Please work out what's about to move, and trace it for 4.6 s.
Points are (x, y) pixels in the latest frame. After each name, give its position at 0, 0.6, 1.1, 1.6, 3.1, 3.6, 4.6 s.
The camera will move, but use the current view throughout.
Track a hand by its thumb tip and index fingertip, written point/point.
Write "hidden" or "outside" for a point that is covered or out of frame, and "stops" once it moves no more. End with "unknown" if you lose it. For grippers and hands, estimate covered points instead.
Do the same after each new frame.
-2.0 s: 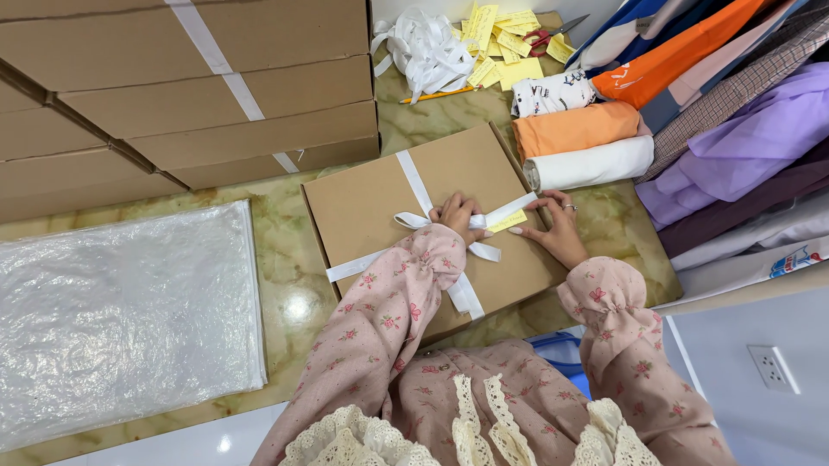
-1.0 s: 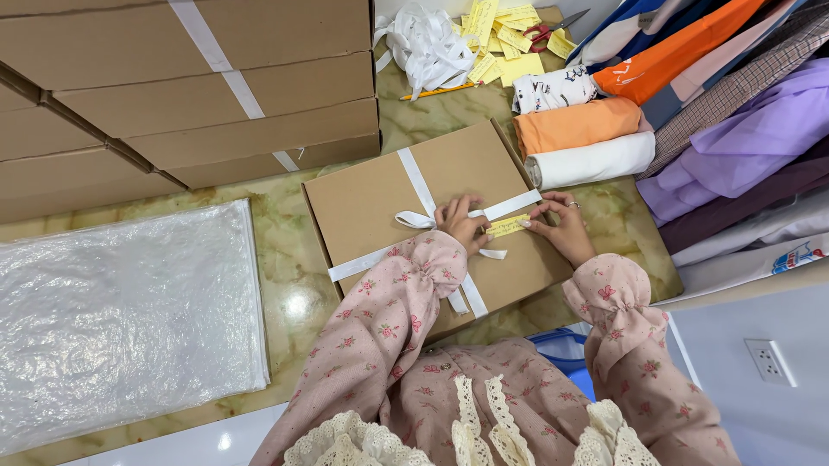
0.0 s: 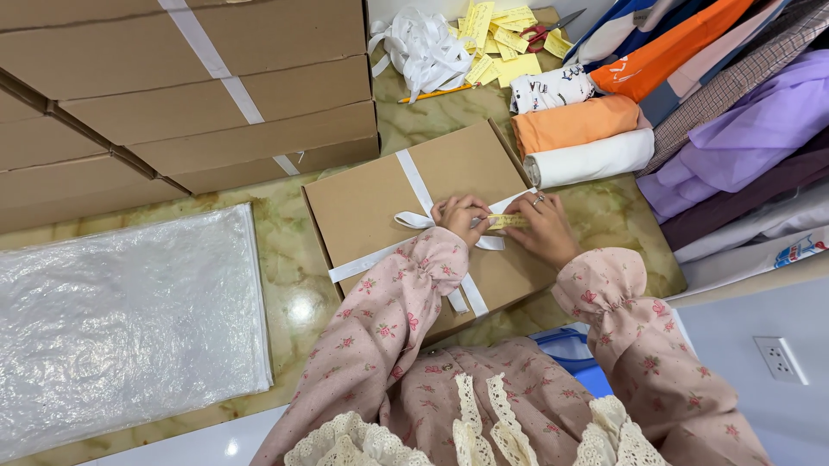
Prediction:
yellow handwritten note: (506, 221) (509, 213) (512, 226) (500, 224) (492, 211) (493, 206) (499, 200)
left hand: (489, 221)/(489, 221) (492, 202)/(496, 217) (489, 213)/(482, 211) (484, 210)/(483, 211) (473, 205)/(468, 201) (484, 231)/(478, 227) (500, 228)/(491, 211)
right hand: (508, 231)/(509, 214) (519, 217)/(518, 216) (519, 224)/(516, 221) (503, 220)/(499, 218) (491, 205)/(492, 201) (498, 200)/(501, 190) (513, 196)/(522, 175)

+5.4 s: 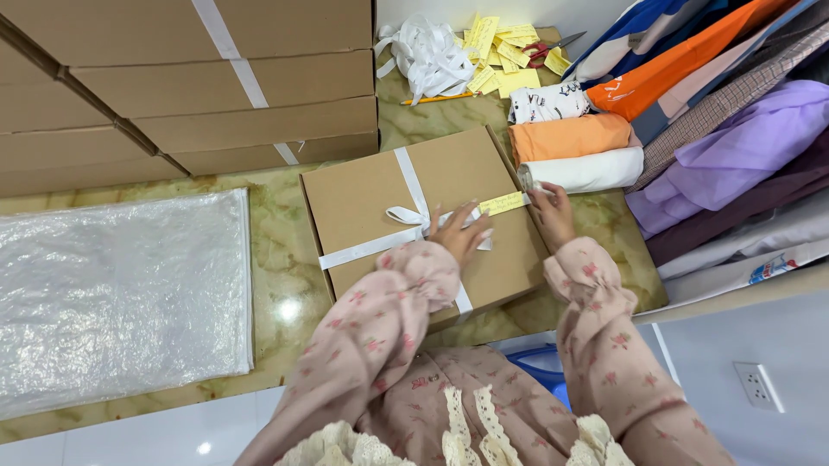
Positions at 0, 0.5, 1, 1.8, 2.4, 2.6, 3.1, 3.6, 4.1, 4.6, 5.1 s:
cardboard box with white ribbon bow: (429, 228) (427, 231) (433, 253) (529, 257) (478, 177) (428, 63) outside outside outside outside outside
yellow handwritten note: (501, 203) (501, 203) (512, 238) (644, 254) (636, 155) (622, 39) outside outside outside outside outside
left hand: (486, 235)/(488, 215) (410, 242)/(411, 227) (394, 271)/(390, 253) (352, 331)/(305, 334) (249, 334)/(273, 293) (141, 272)/(209, 239) outside/(77, 70) outside outside outside outside
right hand: (532, 185)/(537, 181) (518, 219)/(511, 230) (533, 255)/(518, 252) (672, 290)/(653, 281) (663, 181)/(646, 165) (657, 87)/(632, 74) (579, 15)/outside outside outside outside outside

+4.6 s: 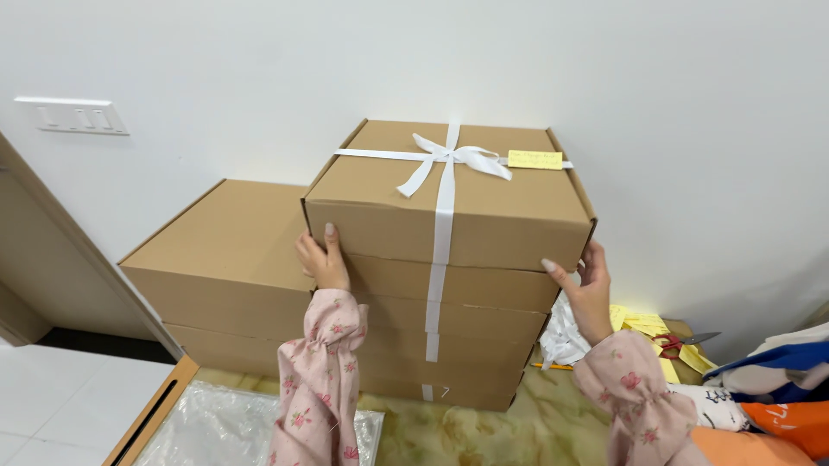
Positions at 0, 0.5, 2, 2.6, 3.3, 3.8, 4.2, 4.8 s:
clear plastic zip bag: (246, 434) (246, 434) (246, 434) (246, 434) (246, 434) (246, 434) outside outside
left hand: (327, 228)/(314, 230) (340, 235)/(313, 229) (370, 401)/(367, 396) outside outside outside outside (406, 464)/outside
right hand: (542, 264)/(573, 232) (525, 262)/(565, 239) (585, 383)/(589, 377) outside outside outside outside outside

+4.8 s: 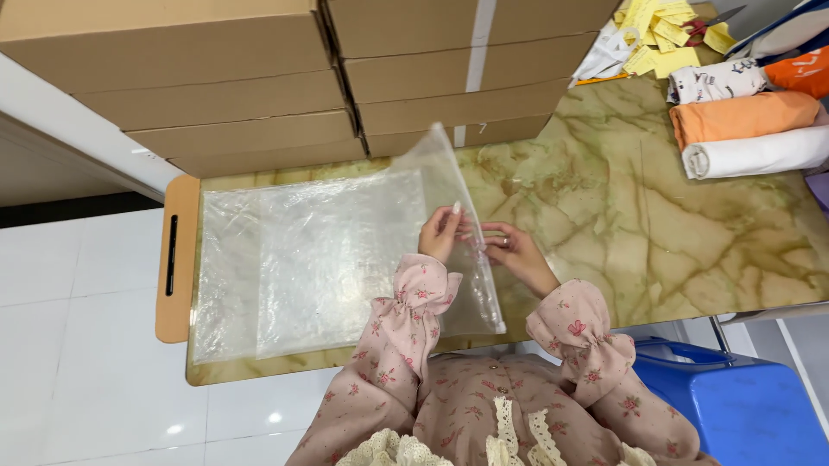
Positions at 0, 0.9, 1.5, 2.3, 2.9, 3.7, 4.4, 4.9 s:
clear plastic zip bag: (369, 256) (549, 239) (551, 245) (528, 253) (486, 265) (519, 275) (513, 275) (526, 278)
left hand: (459, 208)/(464, 210) (622, 235)/(613, 227) (581, 235)/(578, 236) (550, 253)/(562, 245) (481, 290)/(491, 290) (548, 275)/(545, 270) (547, 242)/(528, 245) (540, 243)/(538, 250)
right hand: (481, 249)/(476, 224) (583, 199)/(592, 190) (583, 223)/(579, 234) (562, 240)/(573, 242) (543, 159)/(546, 168) (544, 219)/(537, 222) (561, 251)/(562, 251) (576, 258)/(581, 257)

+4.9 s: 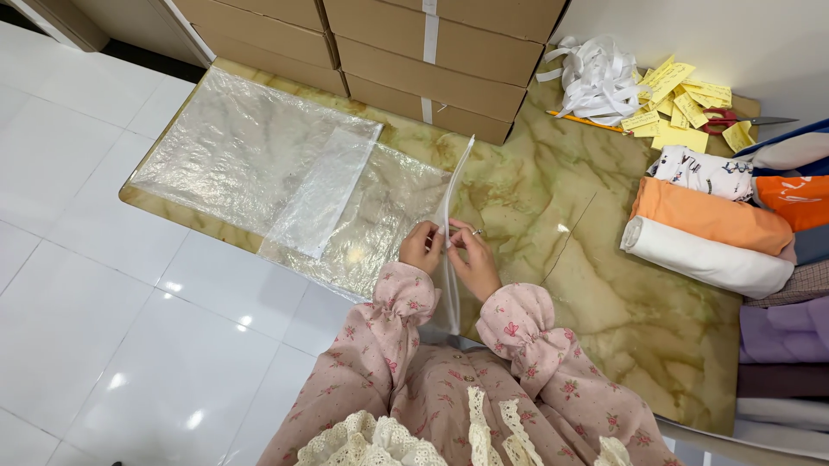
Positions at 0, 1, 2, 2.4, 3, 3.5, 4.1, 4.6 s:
clear plastic zip bag: (365, 217) (369, 213) (383, 201) (381, 215) (393, 222) (387, 217) (377, 219) (393, 223)
rolled white cloth: (707, 258) (707, 258) (707, 258) (707, 258) (696, 265) (610, 216) (521, 250) (471, 232)
left hand: (441, 228)/(439, 234) (445, 231)/(437, 226) (477, 200)/(461, 209) (467, 217)/(454, 223) (468, 231)/(463, 237) (470, 247)/(462, 245) (456, 229)/(449, 239) (487, 236)/(477, 243)
right hand: (450, 246)/(454, 246) (452, 238)/(453, 240) (551, 250)/(552, 255) (659, 262)/(646, 278) (679, 239)/(661, 265) (569, 241)/(613, 221) (518, 272)/(523, 236) (473, 244)/(475, 218)

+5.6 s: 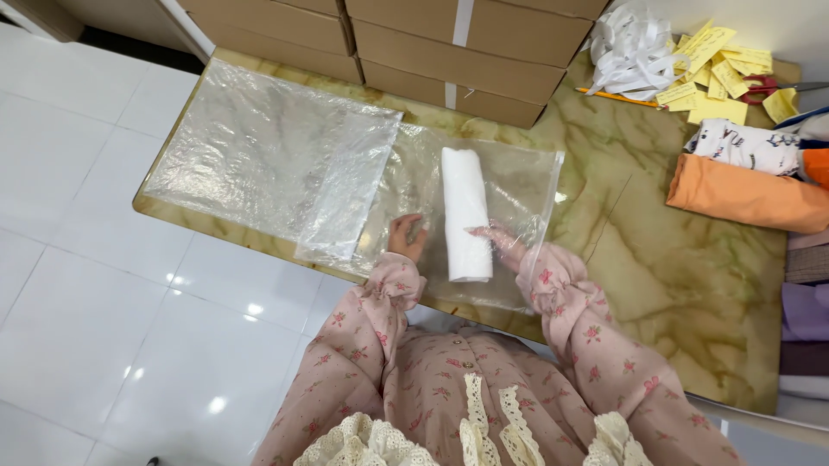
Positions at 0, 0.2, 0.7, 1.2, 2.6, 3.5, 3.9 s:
clear plastic zip bag: (427, 214) (460, 215) (538, 228) (645, 251) (599, 236) (509, 251) (486, 250)
rolled white cloth: (465, 215) (477, 217) (580, 243) (666, 258) (603, 256) (513, 241) (494, 226)
left hand: (428, 227)/(421, 214) (475, 222)/(462, 198) (581, 252)/(574, 218) (634, 266)/(660, 244) (534, 258)/(516, 268) (457, 270)/(446, 280) (416, 260)/(405, 269)
right hand: (462, 228)/(468, 223) (474, 231)/(480, 225) (578, 259)/(566, 255) (638, 272)/(630, 258) (592, 247)/(584, 250) (508, 228)/(503, 230) (481, 222)/(474, 216)

